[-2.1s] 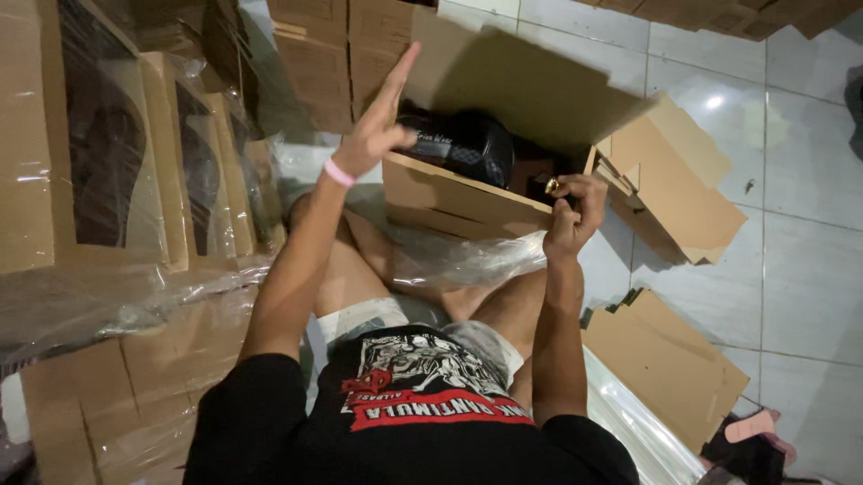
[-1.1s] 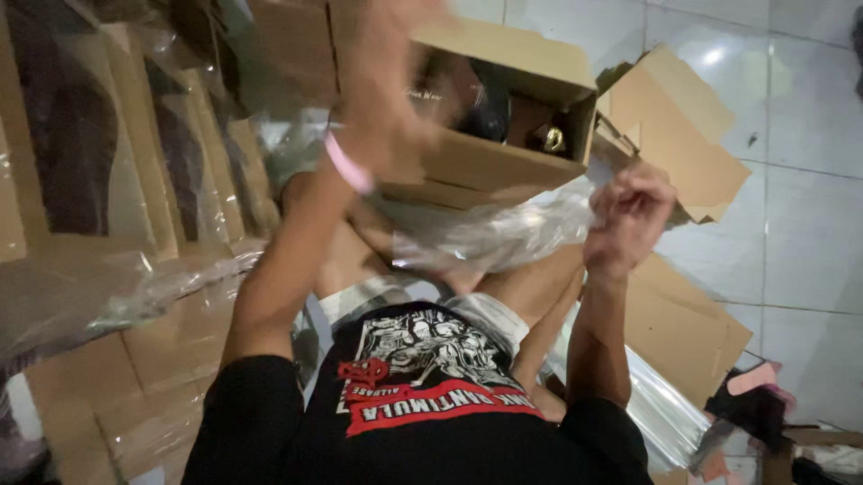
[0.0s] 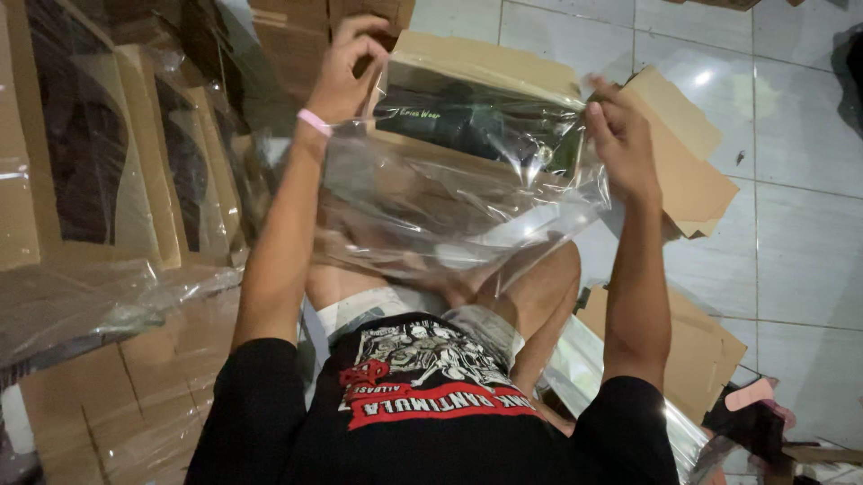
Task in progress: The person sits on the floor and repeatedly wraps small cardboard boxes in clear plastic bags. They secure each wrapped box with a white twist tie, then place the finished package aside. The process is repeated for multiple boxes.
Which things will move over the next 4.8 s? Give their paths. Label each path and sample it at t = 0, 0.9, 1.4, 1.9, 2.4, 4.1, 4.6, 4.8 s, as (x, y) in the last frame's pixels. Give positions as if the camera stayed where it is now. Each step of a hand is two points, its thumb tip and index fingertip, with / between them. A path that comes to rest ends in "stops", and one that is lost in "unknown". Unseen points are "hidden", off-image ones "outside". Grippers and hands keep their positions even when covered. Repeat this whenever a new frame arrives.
stack of cardboard shoe boxes: (479, 128) (479, 128) (479, 128) (479, 128) (483, 142) (518, 67) (500, 122) (481, 122)
clear plastic bag: (465, 189) (468, 157) (465, 167) (473, 150) (487, 142) (500, 106) (497, 147) (487, 133)
left hand: (383, 55)/(377, 62) (378, 169)/(376, 149) (368, 172)/(367, 175) (445, 190)/(437, 155) (472, 47)/(488, 47) (426, 164)/(428, 149) (494, 18)/(501, 10) (461, 182)/(508, 96)
right hand: (591, 110)/(581, 122) (508, 198)/(507, 186) (493, 204)/(494, 187) (484, 201)/(494, 189) (478, 241)/(474, 218) (514, 209)/(517, 201) (597, 83)/(599, 117) (624, 101)/(599, 121)

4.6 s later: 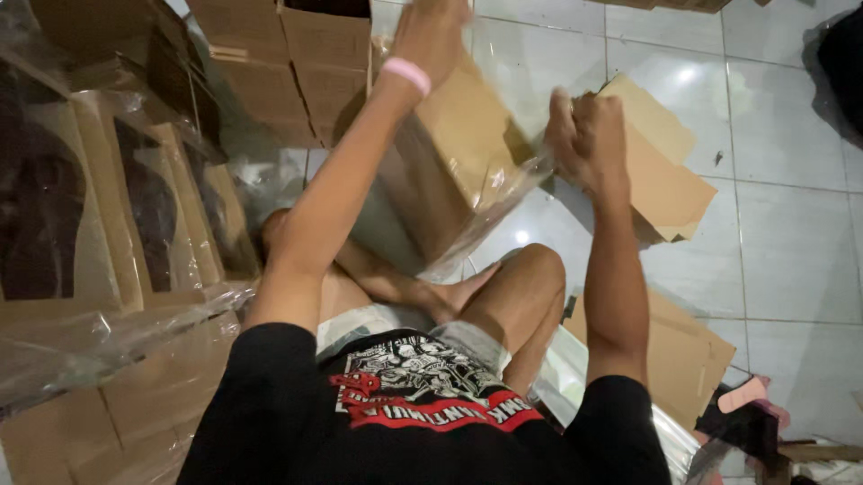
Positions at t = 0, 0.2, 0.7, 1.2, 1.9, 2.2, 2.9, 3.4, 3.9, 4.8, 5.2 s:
stack of cardboard shoe boxes: (452, 155) (429, 159) (356, 200) outside outside outside outside outside (490, 396) (473, 337) (470, 331)
clear plastic bag: (465, 168) (453, 157) (384, 172) (447, 408) (490, 454) (482, 437) (459, 397) (484, 338) (483, 330) (479, 302) (480, 294)
left hand: (455, 42)/(462, 34) (427, 208)/(465, 124) (397, 212)/(380, 212) outside/(375, 445) outside/(504, 475) (515, 484)/(515, 429) outside/(418, 426) (528, 420)/(482, 371) (543, 351)/(533, 339) (474, 345)/(465, 318) (463, 313)/(467, 301)
right hand: (557, 104)/(564, 135) (585, 120)/(564, 140) (438, 179)/(448, 171) outside/(515, 390) outside outside outside/(468, 397) (436, 393)/(464, 357) (451, 358)/(446, 331) (501, 298)/(496, 289) (486, 297)/(499, 293)

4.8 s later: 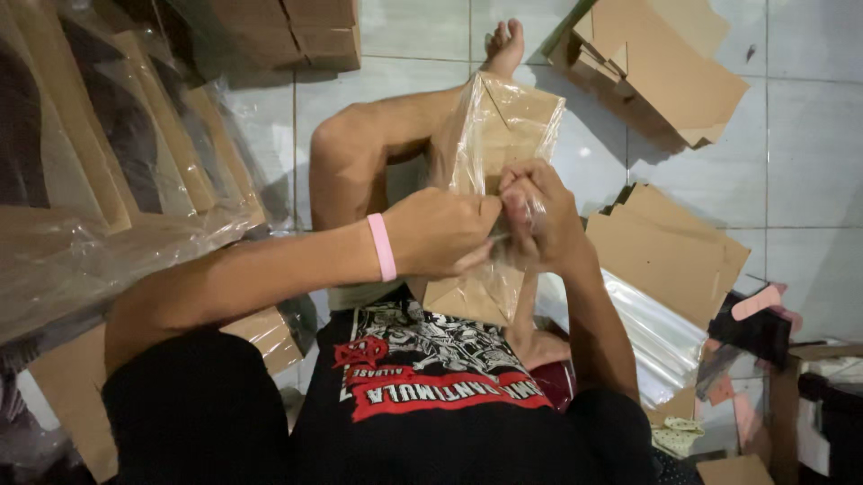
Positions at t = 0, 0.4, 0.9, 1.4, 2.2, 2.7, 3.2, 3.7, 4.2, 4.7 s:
stack of cardboard shoe boxes: (492, 202) (492, 193) (469, 192) (465, 194) (459, 196) (471, 201) (465, 208) (455, 208) (456, 192) (456, 198)
clear plastic bag: (492, 202) (492, 193) (469, 192) (465, 198) (459, 198) (471, 205) (466, 213) (457, 208) (456, 195) (456, 198)
left hand: (488, 248)/(477, 221) (475, 216)/(478, 203) (462, 228)/(459, 208) (481, 243)/(478, 221) (481, 229)/(466, 197) (461, 188)/(469, 182) (452, 259)/(457, 246) (467, 237)/(478, 228) (441, 227)/(446, 211) (473, 244)/(464, 226)
right hand: (516, 194)/(510, 188) (500, 195)/(514, 187) (483, 229)/(485, 198) (499, 240)/(490, 216) (505, 210)/(491, 217) (499, 243)/(488, 253) (496, 249)/(486, 248) (495, 212)/(494, 207) (467, 218)/(468, 200) (483, 253)/(493, 230)

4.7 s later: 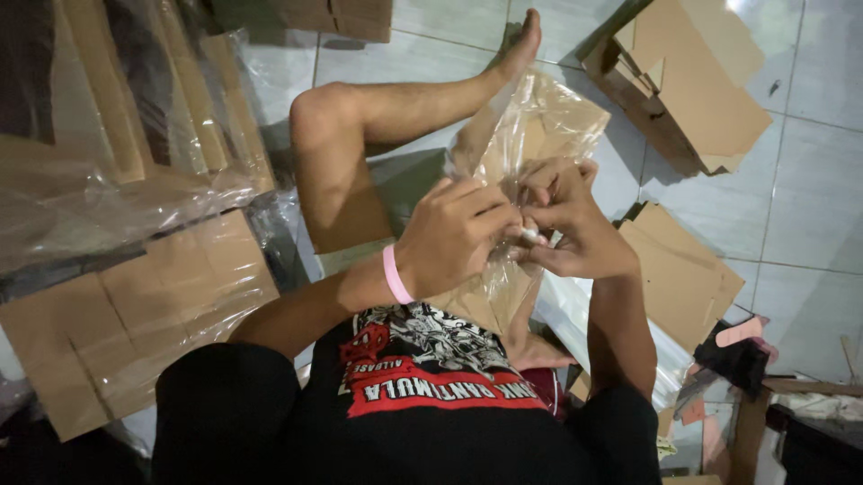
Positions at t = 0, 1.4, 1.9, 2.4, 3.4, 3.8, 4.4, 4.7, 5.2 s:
stack of cardboard shoe boxes: (515, 195) (401, 136) (209, 333) (110, 337) (110, 321) stops
clear plastic bag: (515, 195) (401, 136) (213, 338) (110, 337) (110, 321) stops
clear plastic bag: hidden hidden hidden (615, 343) (625, 313) (734, 297) (740, 274) (693, 268) (551, 254)
left hand: (512, 244)/(507, 224) (390, 231)/(341, 144) outside (272, 275)/(255, 268) (524, 292)/(530, 294) (545, 277)/(552, 269) (588, 240)/(601, 219) (557, 203)/(566, 205) (410, 141)/(414, 141)
right hand: (513, 253)/(528, 232) (474, 149)/(456, 159) (417, 245)/(404, 215) (541, 251)/(567, 238) (691, 339)/(694, 333) (820, 371)/(793, 373) outside (820, 359)/(821, 336) (733, 340)/(754, 348)

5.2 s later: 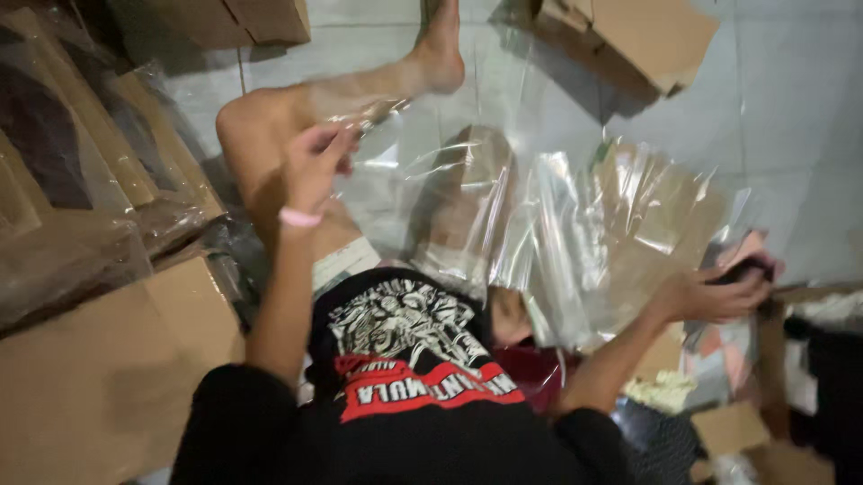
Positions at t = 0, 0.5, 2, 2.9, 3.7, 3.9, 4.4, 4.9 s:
stack of cardboard shoe boxes: (270, 22) (270, 22) (270, 22) (270, 22) (270, 22) (270, 22) outside outside
clear plastic bag: (526, 216) (382, 190) (395, 123) (363, 132) (341, 159) (289, 144) stops
left hand: (345, 131)/(352, 130) (281, 212)/(257, 189) (344, 66)/(336, 55) (360, 44)/(351, 10) (281, 119)/(274, 72) outside outside outside
right hand: (734, 259)/(759, 262) (506, 166)/(507, 141) outside (420, 184)/(415, 179) (396, 90)/(372, 93) (330, 51)/(312, 52) (220, 6)/outside outside

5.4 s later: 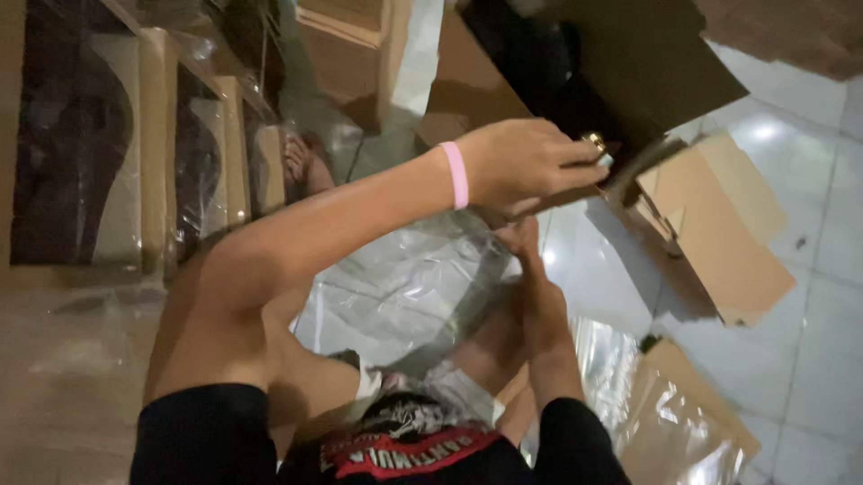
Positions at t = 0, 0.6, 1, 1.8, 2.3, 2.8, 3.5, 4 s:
stack of cardboard shoe boxes: (553, 108) (543, 160) (527, 158) (544, 178) (540, 191) stops
clear plastic bag: (405, 290) (405, 290) (405, 290) (405, 290) (505, 315) (538, 333) (496, 285) (519, 201)
left hand: (556, 194)/(611, 169) (434, 196)/(429, 167) (417, 212)/(411, 197) (463, 176)/(439, 155) (467, 142)/(479, 49) unknown
right hand: (481, 219)/(500, 191) (504, 264)/(507, 244) (500, 265)/(507, 247) (607, 224)/(635, 187) (620, 220)/(618, 221) (693, 263)/(685, 238) (664, 273)/(663, 300) (654, 126)/(649, 156)

